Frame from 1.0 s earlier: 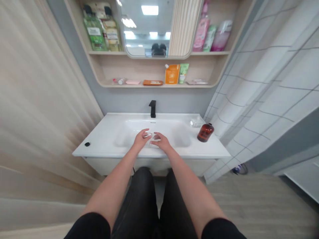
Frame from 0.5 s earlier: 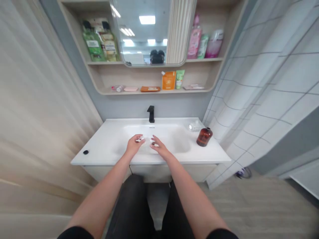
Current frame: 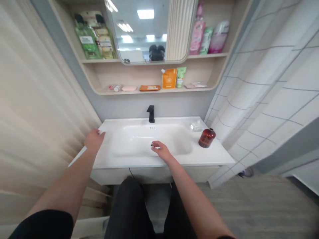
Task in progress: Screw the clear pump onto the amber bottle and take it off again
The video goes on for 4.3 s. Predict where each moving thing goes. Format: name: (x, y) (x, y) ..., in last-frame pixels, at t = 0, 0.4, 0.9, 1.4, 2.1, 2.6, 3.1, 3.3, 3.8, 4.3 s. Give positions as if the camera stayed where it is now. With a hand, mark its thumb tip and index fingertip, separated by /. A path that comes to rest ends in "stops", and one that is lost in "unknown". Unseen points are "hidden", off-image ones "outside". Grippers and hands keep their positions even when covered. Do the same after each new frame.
clear square bottle: (195, 127) (195, 127) (195, 127) (181, 135) (154, 149) (152, 149) (154, 151) stops
left hand: (105, 133)/(99, 133) (136, 148)/(136, 142) (142, 152)/(141, 151) (141, 152)/(140, 152) (159, 156)/(155, 143) (152, 155)/(151, 144) (154, 149)/(155, 147) (154, 149)/(153, 148) (154, 151)/(150, 147) (154, 152)/(151, 147)
right hand: (151, 148)/(152, 144) (154, 147)/(154, 143) (193, 120)/(197, 120) unknown

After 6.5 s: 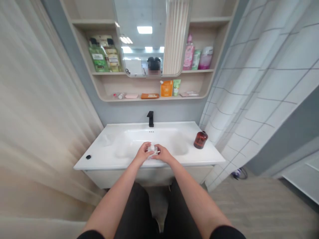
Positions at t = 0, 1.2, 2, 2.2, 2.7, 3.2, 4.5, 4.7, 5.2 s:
amber bottle: (200, 139) (200, 139) (200, 139) (200, 139) (200, 139) (200, 139) (183, 140) (167, 143) (159, 146)
clear square bottle: (152, 152) (153, 151) (153, 151) (153, 151) (153, 151) (153, 150) (146, 145) stops
clear pump with white collar: (152, 147) (149, 141) (99, 155) stops
left hand: (154, 151)/(151, 145) (150, 144)/(151, 137) (102, 156)/(97, 156) (103, 155)/(99, 155) (121, 154)/(120, 147) (155, 156)/(153, 148) (150, 150)/(144, 143) (149, 149)/(143, 142) (151, 149)/(146, 140)
right hand: (151, 158)/(153, 148) (151, 158)/(153, 148) (152, 157)/(154, 149) (152, 157)/(154, 149) (152, 157)/(154, 149) (152, 156)/(154, 146) (176, 144)/(181, 137) (164, 148)/(167, 139) (157, 155)/(158, 143)

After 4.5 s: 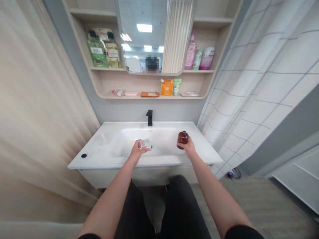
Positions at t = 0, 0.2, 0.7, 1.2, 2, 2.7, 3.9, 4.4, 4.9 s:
amber bottle: (182, 139) (166, 142) (158, 146) (158, 146) (156, 146) stops
right hand: (175, 143)/(180, 137) (163, 148)/(166, 139) (156, 154)/(157, 143) stops

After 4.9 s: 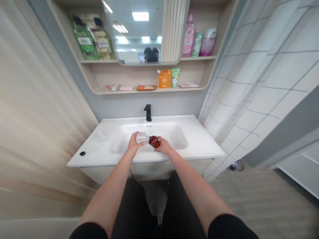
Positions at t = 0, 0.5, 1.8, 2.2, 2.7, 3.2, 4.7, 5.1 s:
left hand: (146, 143)/(139, 133) (146, 143)/(139, 132) (146, 143)/(139, 131) (145, 143)/(139, 130) (145, 143)/(139, 130) (145, 143)/(139, 130) (147, 141)/(142, 127) (148, 139)/(144, 125)

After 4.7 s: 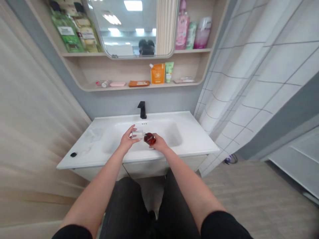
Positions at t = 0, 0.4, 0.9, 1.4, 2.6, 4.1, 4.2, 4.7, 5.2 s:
clear square bottle: (137, 134) (138, 133) (138, 130) (140, 128) (147, 124) (154, 123) stops
left hand: (140, 139)/(135, 125) (142, 138)/(137, 123) (143, 136)/(138, 121) (143, 135)/(140, 120) (146, 132)/(150, 116) (149, 129)/(159, 118) (150, 129)/(159, 118) (150, 129)/(159, 118) (151, 129)/(156, 115)

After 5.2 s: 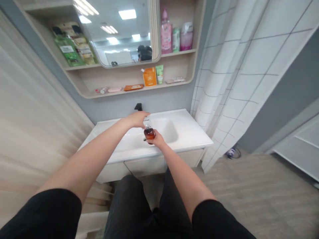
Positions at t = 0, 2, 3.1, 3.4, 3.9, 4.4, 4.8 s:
amber bottle: (150, 134) hidden (188, 126) stops
clear square bottle: (148, 123) (124, 138) (135, 139) (150, 138) stops
clear pump with white collar: (90, 152) (90, 152) (90, 152) (90, 152) (93, 150) (95, 148) (138, 139)
left hand: (146, 127)/(150, 115) (128, 139)/(122, 138) (128, 138)/(131, 140) (129, 139)/(132, 144) (98, 146)/(97, 143) (98, 151)/(95, 148) (136, 136)/(137, 138)

